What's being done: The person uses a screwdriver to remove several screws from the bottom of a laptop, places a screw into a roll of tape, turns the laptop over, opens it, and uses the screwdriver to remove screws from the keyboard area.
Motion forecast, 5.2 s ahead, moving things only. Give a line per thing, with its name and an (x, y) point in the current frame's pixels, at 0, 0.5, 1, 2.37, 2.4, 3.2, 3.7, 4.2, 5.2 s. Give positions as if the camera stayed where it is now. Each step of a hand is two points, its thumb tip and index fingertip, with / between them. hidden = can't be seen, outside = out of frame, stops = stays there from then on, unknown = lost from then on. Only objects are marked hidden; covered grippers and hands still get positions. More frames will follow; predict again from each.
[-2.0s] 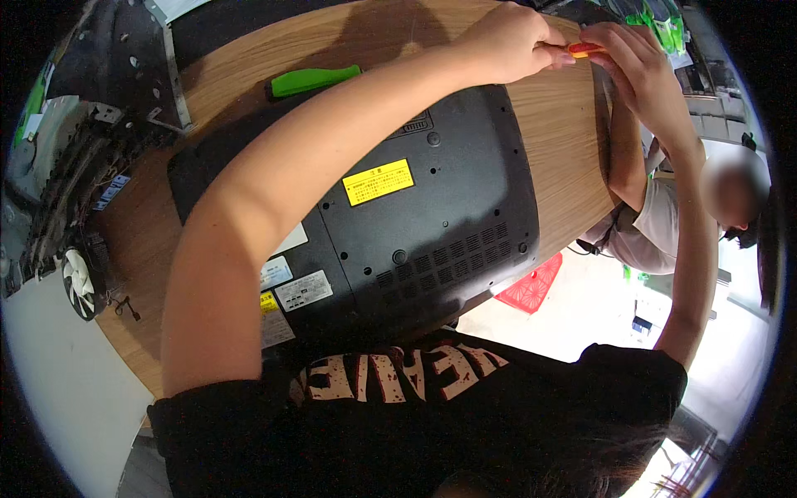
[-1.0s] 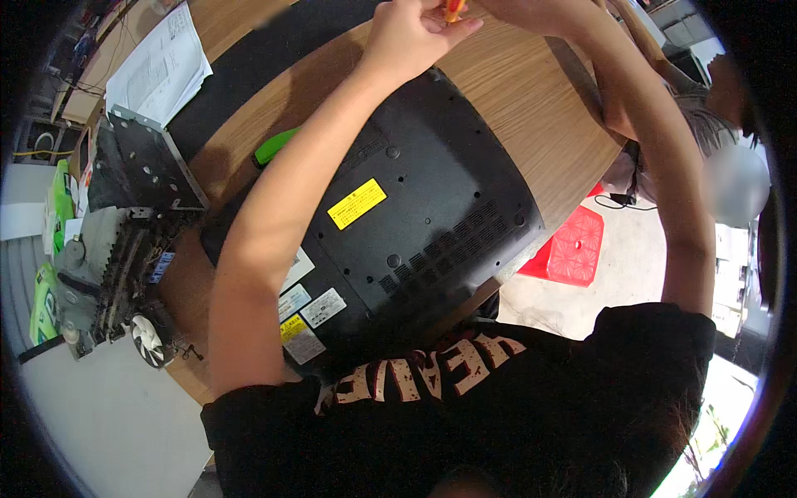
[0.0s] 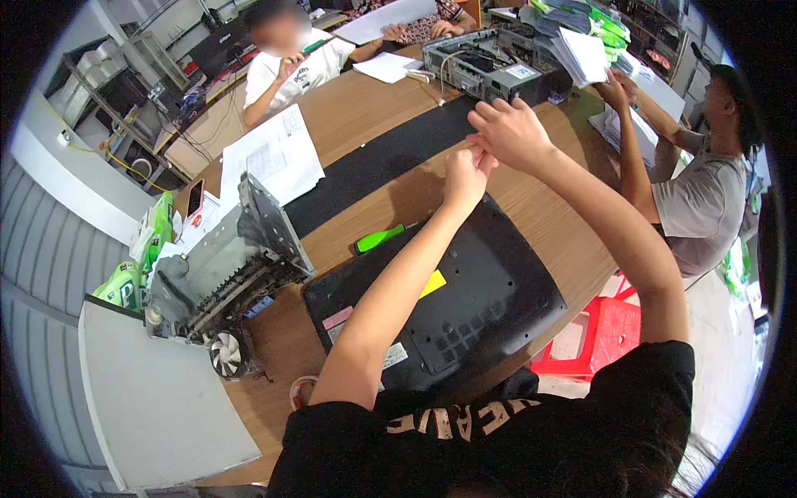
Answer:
orange and red screwdriver: (481, 152) hidden hidden hidden hidden hidden hidden (623, 413) (580, 313)
left hand: (485, 149)/(487, 146) (488, 170)/(483, 171) (455, 136)/(454, 142) (450, 140)/(441, 144) (459, 146)/(448, 148) (503, 162)/(493, 143) (394, 315)/(392, 300) (409, 414)/(407, 405) (423, 438)/(421, 424)
right hand: (478, 139)/(483, 130) (480, 150)/(481, 142) (459, 143)/(449, 130) (440, 130)/(437, 120) (447, 131)/(440, 120) (496, 143)/(488, 122) (465, 106)/(469, 115) (574, 446)/(570, 433) (567, 307)/(567, 305)

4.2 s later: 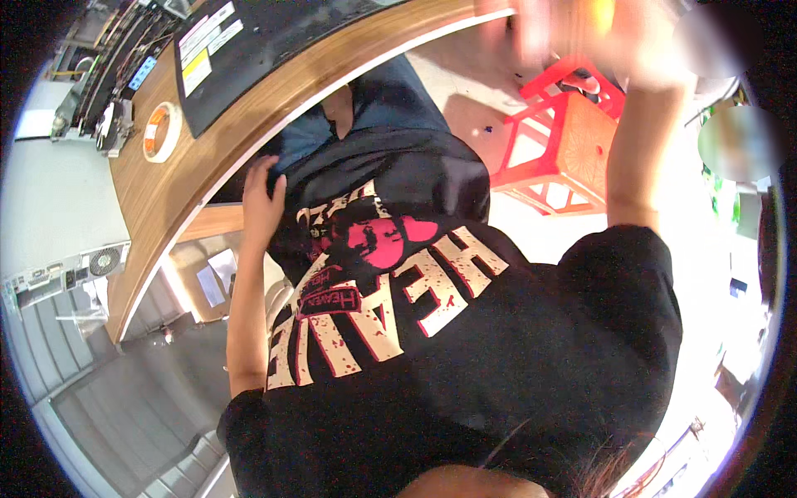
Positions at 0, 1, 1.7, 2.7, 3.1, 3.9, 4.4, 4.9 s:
orange and red screwdriver: (600, 15) (528, 44) (587, 24) outside outside outside hidden (152, 75)
black laptop: (316, 10) (316, 10) (316, 10) (292, 24) (297, 17) (279, 11) outside outside
left hand: (294, 171)/(291, 157) (302, 197)/(304, 180) (202, 152)/(153, 123) (197, 79)/(177, 70) (214, 71)/(195, 54) (187, 95)/(189, 84) (222, 85)/(216, 66) (192, 84)/(194, 103)
right hand: (505, 109)/(491, 88) (505, 33)/(507, 33) (558, 26)/(560, 34) outside outside outside unknown

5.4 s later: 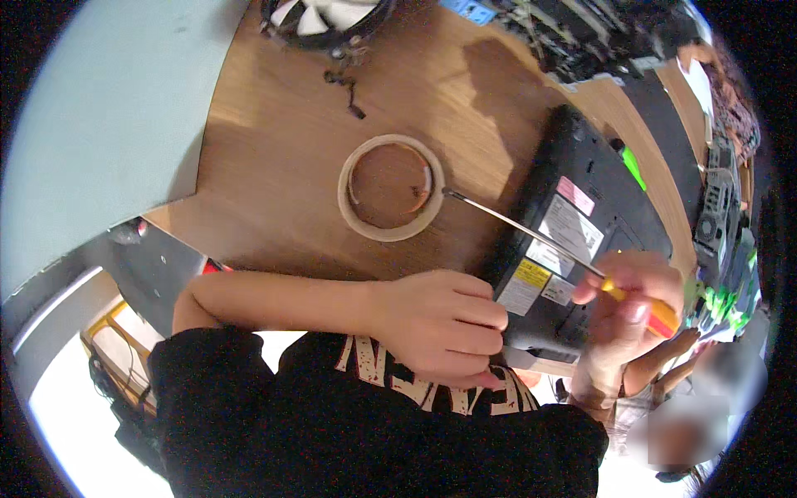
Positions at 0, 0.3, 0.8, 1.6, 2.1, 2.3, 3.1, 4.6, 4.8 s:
orange and red screwdriver: (610, 288) (659, 314) (635, 329) (639, 316) (631, 334) (629, 346) (627, 355) (671, 257) (681, 246)
small black screw: (446, 192) (528, 220) (510, 242) (540, 232) (538, 260) (533, 273) (541, 268) (612, 214) (611, 214)
left hand: (489, 378)/(455, 352) (538, 310)/(530, 275) (518, 298)/(535, 275) (476, 232)/(498, 210) (572, 294)/(581, 282) (567, 302)/(578, 298) (561, 292)/(576, 283) (537, 280)/(552, 273) (533, 272)/(546, 268)
right hand: (618, 307)/(616, 273) (685, 319)/(659, 298) (661, 336)/(639, 315) (662, 317)/(646, 306) (652, 337)/(636, 323) (648, 351)/(632, 335) (630, 370)/(643, 356) (671, 262)/(688, 257) (675, 247)/(699, 223)

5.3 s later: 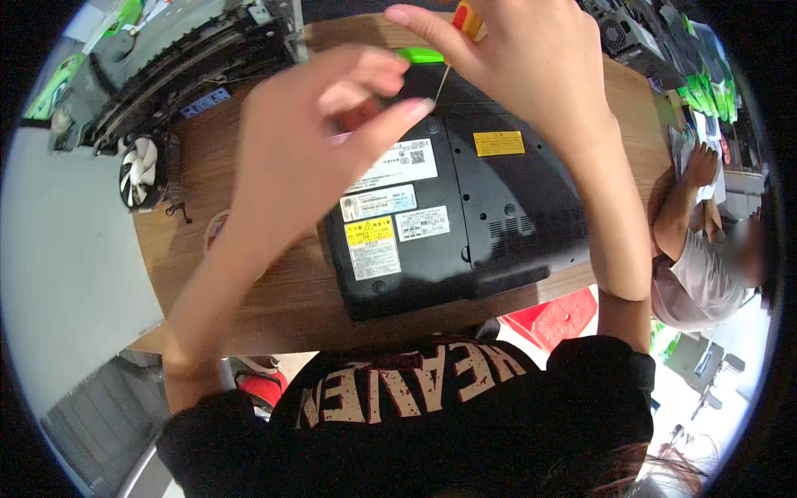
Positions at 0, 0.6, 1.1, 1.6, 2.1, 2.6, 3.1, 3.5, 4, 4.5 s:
orange and red screwdriver: (461, 27) (466, 71) (471, 69) (465, 69) (459, 71) (456, 69) (467, 66) (458, 55) (443, 47) outside
left hand: (407, 114)/(398, 76) (468, 90)/(468, 66) (465, 84)/(472, 61) (465, 87)/(471, 61) (459, 86)/(474, 60) (449, 85)/(465, 61) (466, 91)/(473, 68) (452, 77)/(462, 57) (444, 90)/(452, 64) (177, 184)/(184, 170)
right hand: (407, 23)/(481, 31) (502, 38)/(511, 32) (490, 36)/(511, 33) (485, 42)/(514, 42) (473, 42)/(498, 34) (473, 40)/(501, 46) (491, 30)/(502, 28) (505, 32)/(506, 26) (488, 63)/(477, 37) outside

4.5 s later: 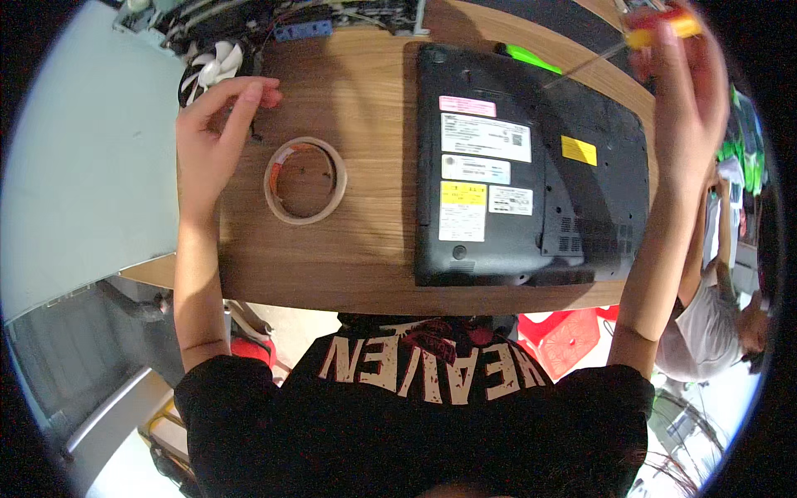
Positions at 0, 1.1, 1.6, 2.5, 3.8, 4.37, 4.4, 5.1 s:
orange and red screwdriver: (638, 39) (343, 124) (593, 128) (672, 265) (569, 20) (534, 10) (534, 9) hidden
small black screw: hidden (272, 168) (370, 142) (586, 200) (469, 34) (458, 28) (458, 28) hidden
left hand: (265, 88)/(275, 79) (231, 99)/(239, 94) (378, 194)/(364, 84) (560, 198)/(568, 191) (493, 247)/(514, 212) (482, 223)/(499, 186) (481, 223)/(500, 186) (457, 192)/(470, 182)
right hand: (644, 20)/outside (353, 110)/(349, 102) (641, 115)/(613, 105) (695, 283)/(681, 258) (579, 4)/(589, 1) outside outside outside

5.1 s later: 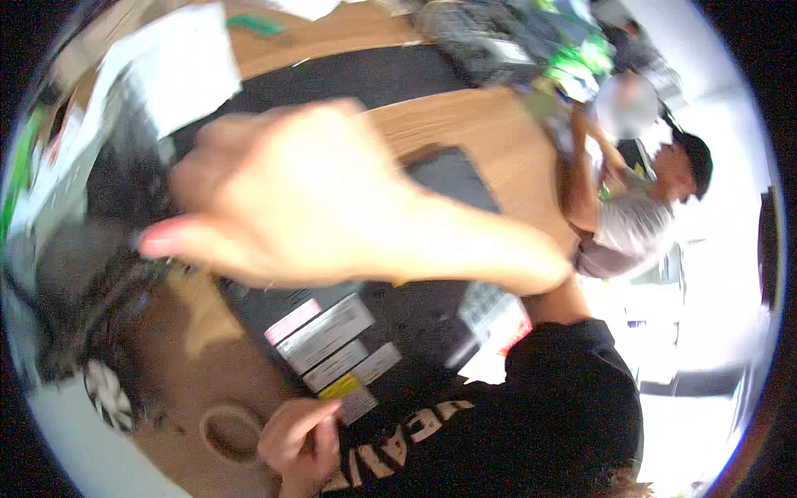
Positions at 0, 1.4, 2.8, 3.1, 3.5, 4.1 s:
orange and red screwdriver: hidden (197, 232) hidden (235, 237) (224, 251) (251, 243)
left hand: (327, 412)/(329, 401) (230, 251)/(224, 237) (242, 251)/(249, 240) (236, 242)/(238, 221) (189, 340)/(182, 307) (276, 445)/(210, 410)
right hand: (187, 253)/(233, 201) (221, 286)/(219, 235) (221, 240)/(259, 211) (235, 253)/(230, 233) (205, 237)/(233, 205) (241, 253)/(231, 207)

